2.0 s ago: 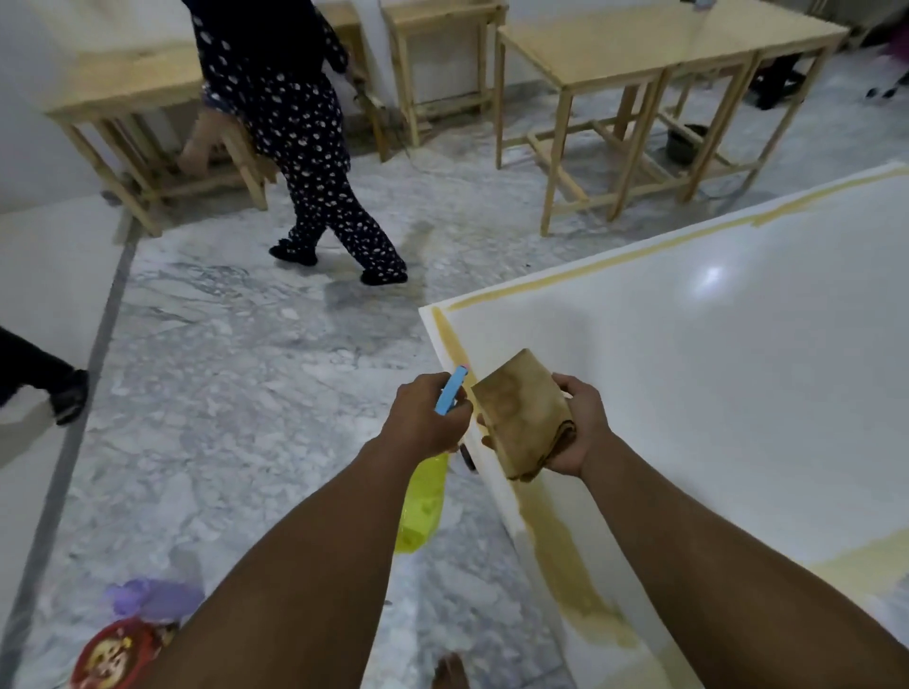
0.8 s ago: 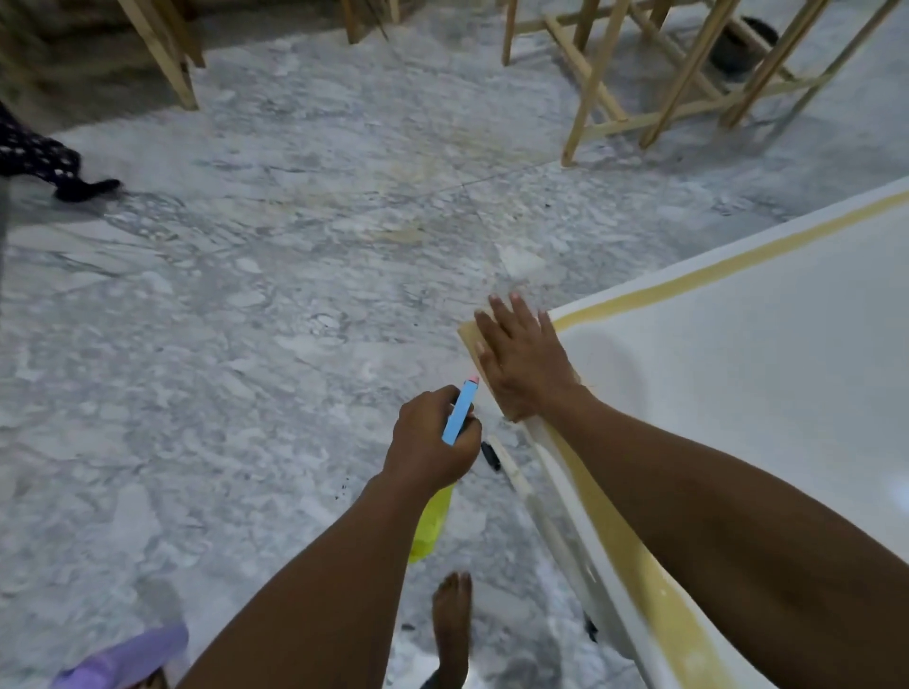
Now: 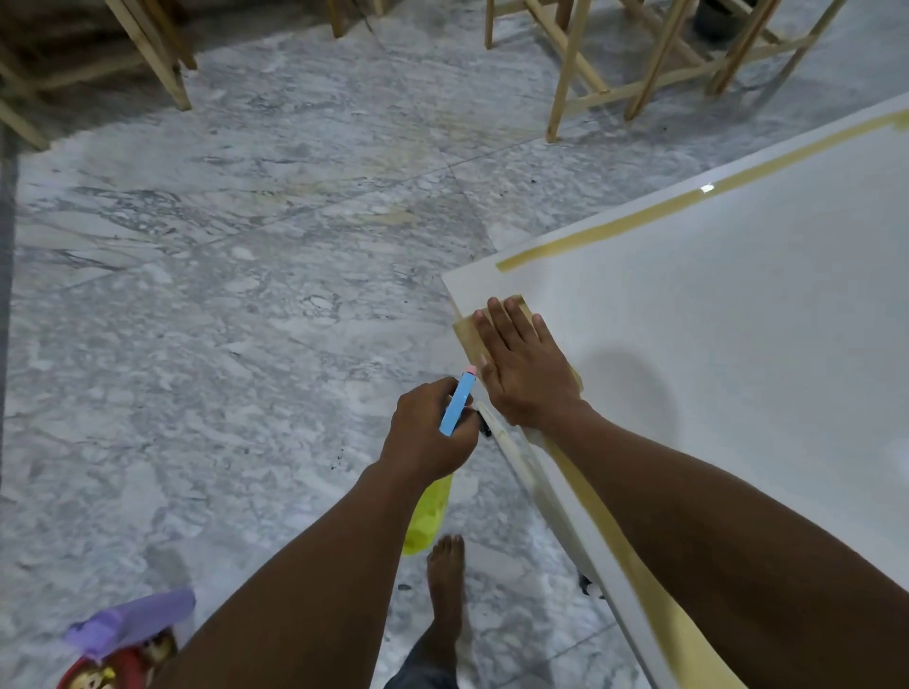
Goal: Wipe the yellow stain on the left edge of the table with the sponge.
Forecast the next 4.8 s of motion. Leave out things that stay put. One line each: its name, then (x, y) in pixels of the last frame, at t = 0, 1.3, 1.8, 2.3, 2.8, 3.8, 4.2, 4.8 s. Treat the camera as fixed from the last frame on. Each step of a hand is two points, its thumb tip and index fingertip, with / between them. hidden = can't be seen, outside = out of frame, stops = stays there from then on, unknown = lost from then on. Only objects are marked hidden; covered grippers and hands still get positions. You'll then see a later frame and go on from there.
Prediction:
yellow spray bottle with blue trigger head: (432, 493) outside outside outside outside outside outside (364, 606)
folded tan sponge cloth: (511, 351) outside outside outside outside outside outside (525, 470)
left hand: (470, 410)/(468, 409) outside outside outside outside outside outside (426, 535)/(420, 525)
right hand: (488, 358)/(486, 312) outside outside outside outside outside outside (545, 442)/(527, 430)

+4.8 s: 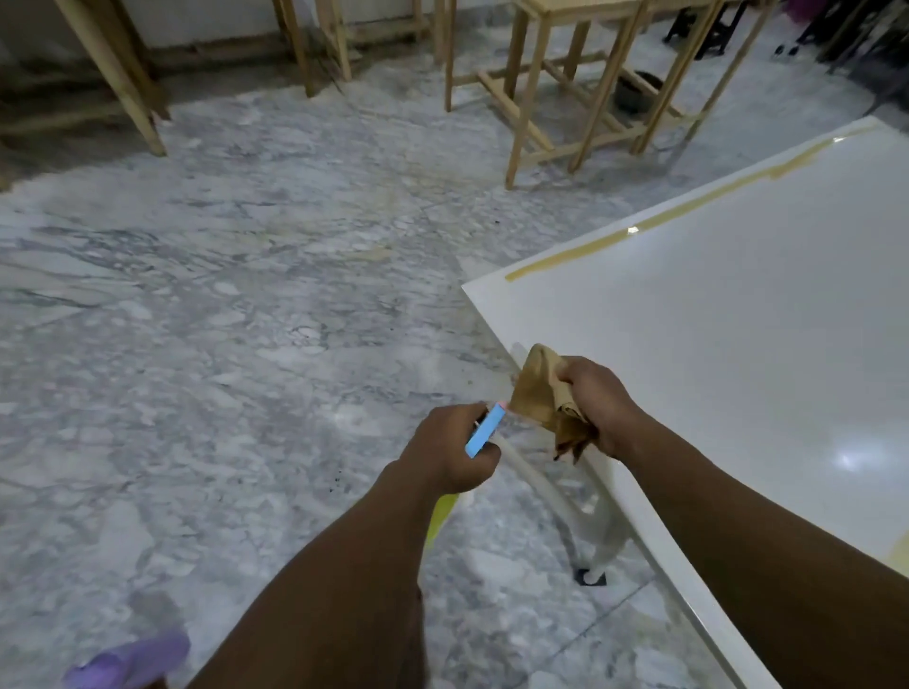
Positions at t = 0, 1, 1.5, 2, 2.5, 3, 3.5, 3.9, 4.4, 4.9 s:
yellow spray bottle with blue trigger head: (443, 506) (400, 428) (455, 512) (517, 649) outside outside (722, 596) (748, 524) (845, 688) outside
folded tan sponge cloth: (550, 399) (491, 307) (548, 386) (663, 539) outside outside outside outside (830, 531) outside
left hand: (487, 445)/(478, 444) (440, 393)/(434, 396) (483, 461)/(474, 464) (564, 571)/(551, 573) (649, 673)/(627, 659) outside (814, 545)/(806, 545) (816, 457)/(810, 455) (801, 565)/(794, 569) outside
right hand: (564, 374)/(548, 371) (493, 344)/(475, 310) (547, 424)/(526, 385) (645, 593)/(634, 536) outside/(744, 688) outside outside outside/(895, 485) (834, 490)/(792, 508) outside

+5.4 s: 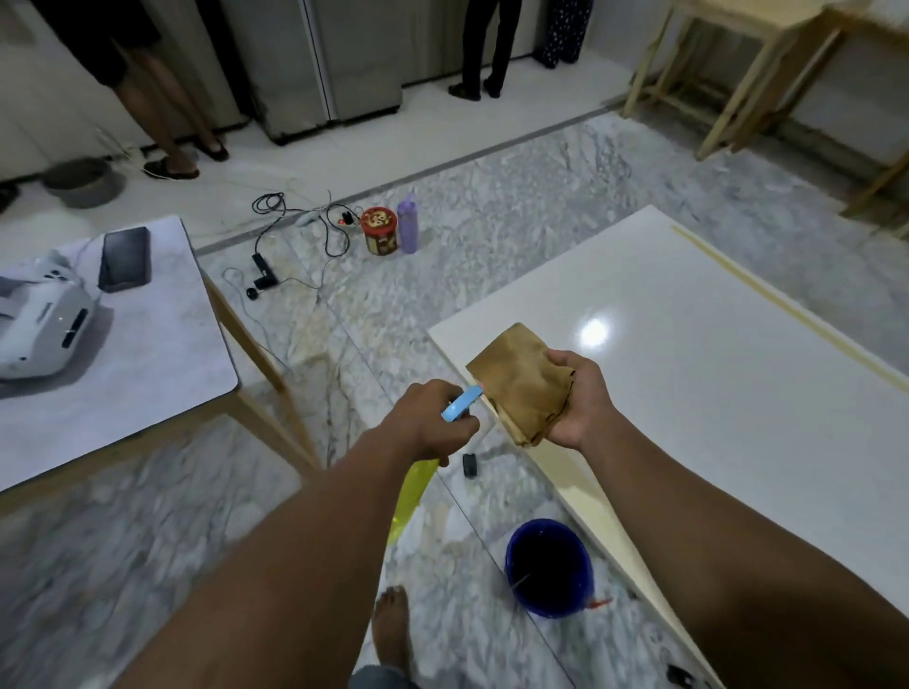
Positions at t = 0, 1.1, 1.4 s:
yellow spray bottle with blue trigger head: (418, 479) (427, 488) (430, 497)
folded tan sponge cloth: (520, 382) (466, 335) (467, 340)
left hand: (466, 420)/(462, 426) (440, 419)/(432, 430) (444, 430)/(436, 439)
right hand: (544, 360)/(518, 368) (438, 347)/(442, 325) (439, 347)/(435, 319)

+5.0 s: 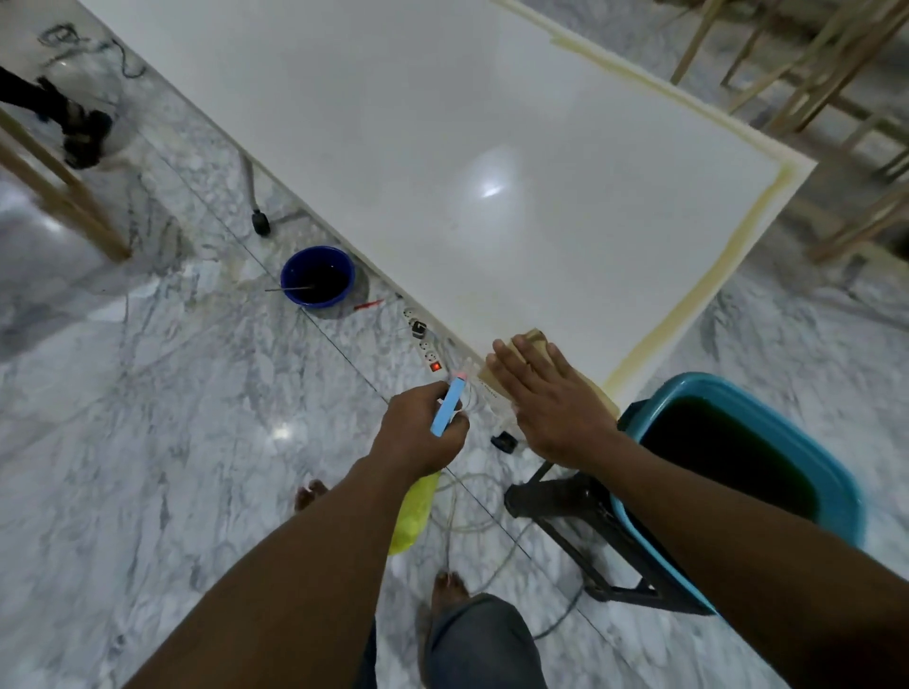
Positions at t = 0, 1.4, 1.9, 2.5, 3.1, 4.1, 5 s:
yellow spray bottle with blue trigger head: (419, 494) (173, 368) (60, 245) (28, 87) (16, 83) (33, 106) (68, 121)
folded tan sponge cloth: (544, 378) (296, 258) (169, 163) outside outside outside (139, 35)
left hand: (464, 414)/(456, 414) (252, 299)/(236, 292) (114, 182)/(119, 188) (43, 27)/(40, 36) (45, 54)/(31, 51) (69, 70)/(70, 77) (112, 89)/(97, 89)
right hand: (522, 409)/(498, 356) (298, 211)/(283, 243) (161, 124)/(154, 154) outside outside (90, 5)/outside (162, 71)/(133, 43)

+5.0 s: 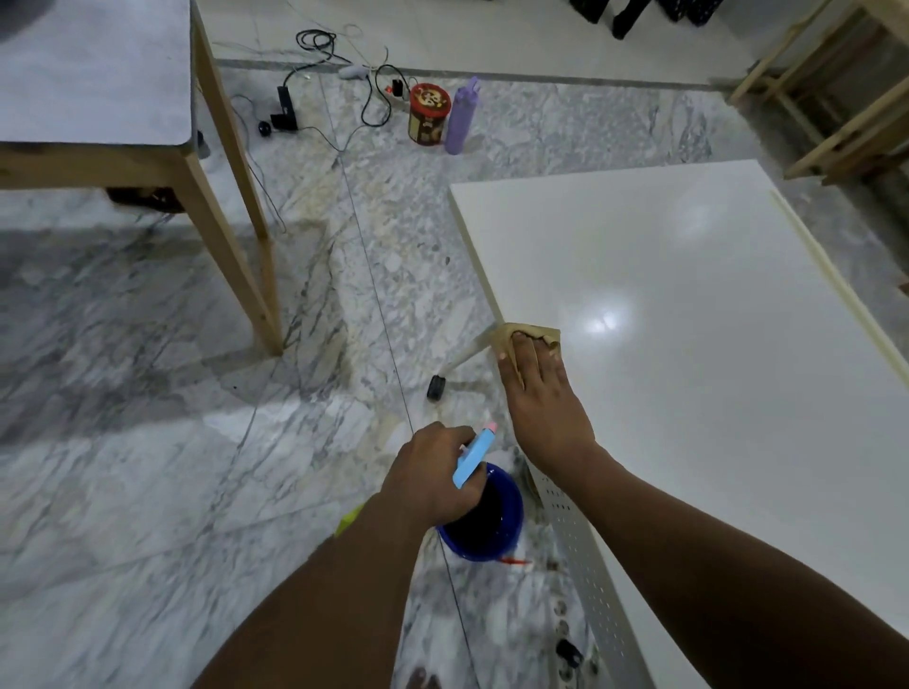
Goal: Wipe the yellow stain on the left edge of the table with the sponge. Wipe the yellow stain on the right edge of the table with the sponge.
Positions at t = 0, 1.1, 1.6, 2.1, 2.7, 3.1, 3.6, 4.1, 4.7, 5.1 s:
yellow spray bottle with blue trigger head: (402, 497) outside outside outside hidden hidden hidden hidden outside outside
folded tan sponge cloth: (527, 347) outside outside outside outside hidden hidden hidden outside outside
left hand: (480, 463)/(464, 465) outside outside outside outside unknown
right hand: (532, 408)/(514, 354) outside outside outside outside unknown

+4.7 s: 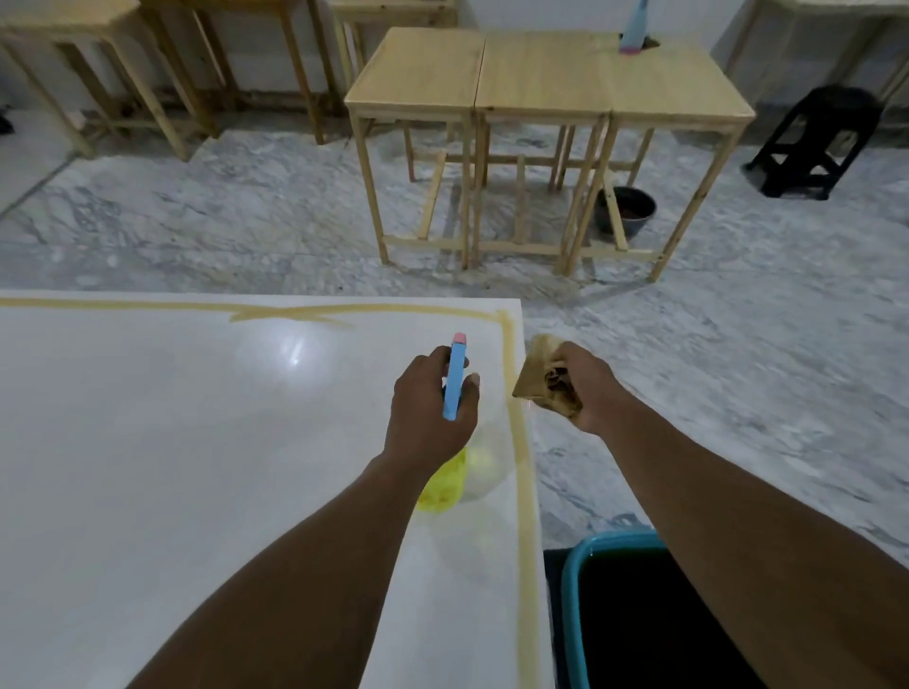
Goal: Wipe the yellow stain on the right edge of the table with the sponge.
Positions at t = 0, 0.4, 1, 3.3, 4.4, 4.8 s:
yellow spray bottle with blue trigger head: (445, 472) (464, 380) (458, 372) outside (457, 379) (452, 413)
folded tan sponge cloth: (547, 376) (508, 304) (505, 327) outside (502, 319) (507, 364)
left hand: (474, 375)/(464, 360) (474, 305)/(465, 303) (465, 312)/(457, 309) outside (467, 310)/(459, 309) (462, 338)/(453, 336)
right hand: (552, 357)/(544, 361) (494, 320)/(507, 307) (489, 327)/(500, 306) outside/(588, 669) (480, 323)/(498, 306) (495, 370)/(506, 345)

